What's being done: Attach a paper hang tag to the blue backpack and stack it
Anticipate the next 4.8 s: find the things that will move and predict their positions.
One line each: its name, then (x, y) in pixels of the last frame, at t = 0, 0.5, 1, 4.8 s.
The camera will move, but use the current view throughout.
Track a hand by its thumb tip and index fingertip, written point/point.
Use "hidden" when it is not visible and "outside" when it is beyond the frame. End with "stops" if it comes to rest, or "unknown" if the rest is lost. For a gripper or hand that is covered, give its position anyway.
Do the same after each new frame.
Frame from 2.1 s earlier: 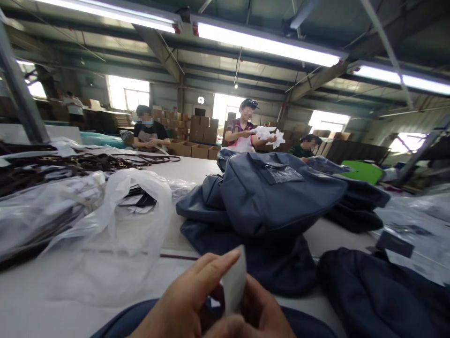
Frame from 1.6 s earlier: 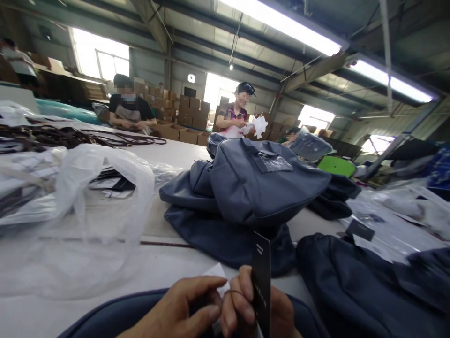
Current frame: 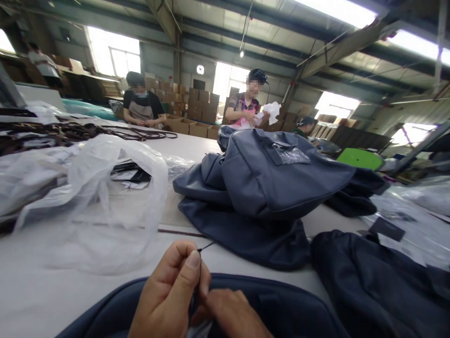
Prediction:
paper hang tag bundle with string: (200, 324) (225, 308) (249, 294) (234, 310)

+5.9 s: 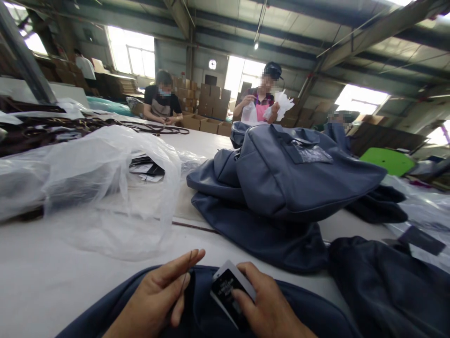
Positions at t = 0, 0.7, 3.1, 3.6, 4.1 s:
paper hang tag bundle with string: (231, 291) (209, 277) hidden hidden (165, 311)
navy blue backpack: (204, 310) (204, 310) (224, 305) (228, 303) (227, 314)
right hand: (239, 292)/(230, 280) (217, 275)/(214, 272) (217, 303)/(204, 302) (215, 305)/(201, 304) (220, 315)/(210, 297)

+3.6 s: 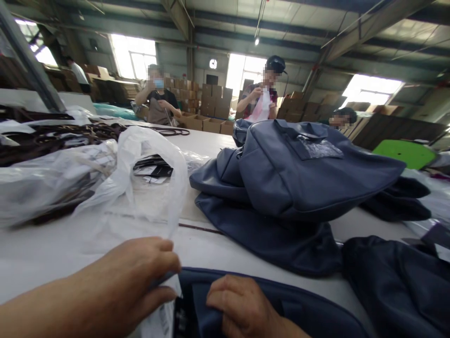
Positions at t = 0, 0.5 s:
right hand: (220, 312)/(204, 312) (225, 323)/(214, 304)

